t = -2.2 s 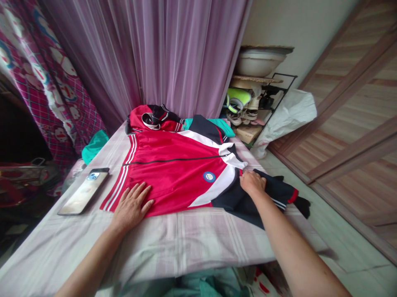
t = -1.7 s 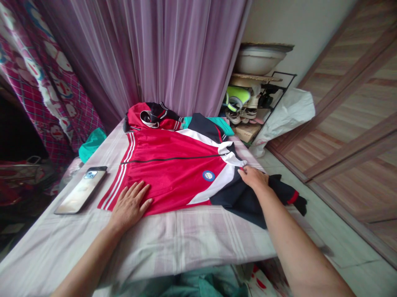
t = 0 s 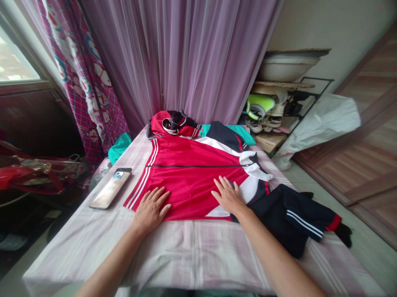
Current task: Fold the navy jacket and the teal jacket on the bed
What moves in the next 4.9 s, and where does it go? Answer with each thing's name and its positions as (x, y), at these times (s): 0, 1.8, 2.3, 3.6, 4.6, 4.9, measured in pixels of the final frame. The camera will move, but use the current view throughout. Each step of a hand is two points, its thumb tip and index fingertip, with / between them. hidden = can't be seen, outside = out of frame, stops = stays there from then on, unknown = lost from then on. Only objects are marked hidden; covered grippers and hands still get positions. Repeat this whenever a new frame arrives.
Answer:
red, navy and white zip-up jacket: (202, 173) (208, 171) stops
left hand: (170, 204)/(170, 192) (199, 139)/(195, 139) (198, 140)/(197, 134) (179, 189)/(179, 184) (154, 219)/(157, 201) (155, 205)/(156, 201)
right hand: (214, 190)/(214, 178) (226, 195)/(222, 186) (224, 196)/(220, 185) (240, 190)/(236, 182) (301, 193)/(297, 194) (283, 122)/(279, 116)

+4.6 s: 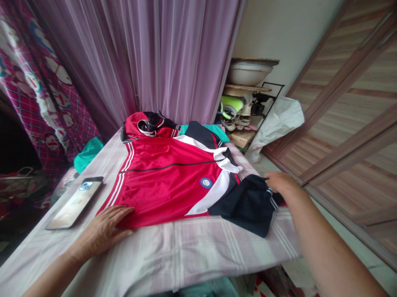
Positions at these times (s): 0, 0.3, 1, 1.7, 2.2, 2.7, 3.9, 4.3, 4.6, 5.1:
left hand: (131, 229)/(134, 209) (131, 214)/(133, 209) (130, 215)/(133, 209) (124, 198)/(124, 200) (127, 184)/(123, 190) (136, 169)/(129, 173) (119, 198)/(123, 193) (119, 197)/(115, 201) (136, 185)/(133, 184) (203, 153)/(202, 148)
right hand: (264, 181)/(262, 182) (245, 121)/(243, 116) (218, 165)/(221, 167) (235, 169)/(234, 166) (212, 155)/(215, 151) (217, 142)/(220, 136) unknown

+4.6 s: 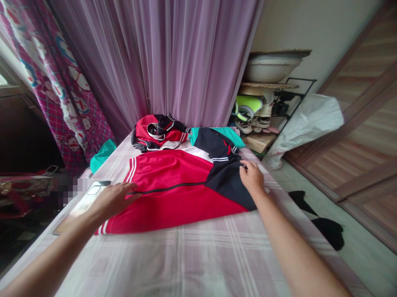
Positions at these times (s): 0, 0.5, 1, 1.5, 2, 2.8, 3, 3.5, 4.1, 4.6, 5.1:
left hand: (140, 193)/(139, 191) (215, 159)/(213, 154) (215, 163)/(215, 156) (200, 123)/(197, 120) (200, 135)/(197, 125) (213, 217)/(217, 200) (215, 216)/(217, 200) (169, 219)/(172, 201) (124, 206)/(125, 204) (135, 205)/(137, 195) (153, 218)/(158, 203)
right hand: (240, 168)/(238, 163) (237, 182)/(232, 182) (236, 183)/(232, 184) (239, 181)/(234, 181) (244, 179)/(239, 175) (237, 193)/(234, 182) (233, 190)/(232, 179) (226, 195)/(225, 184) (235, 202)/(233, 190) (215, 199)/(214, 187) (195, 202)/(200, 187)

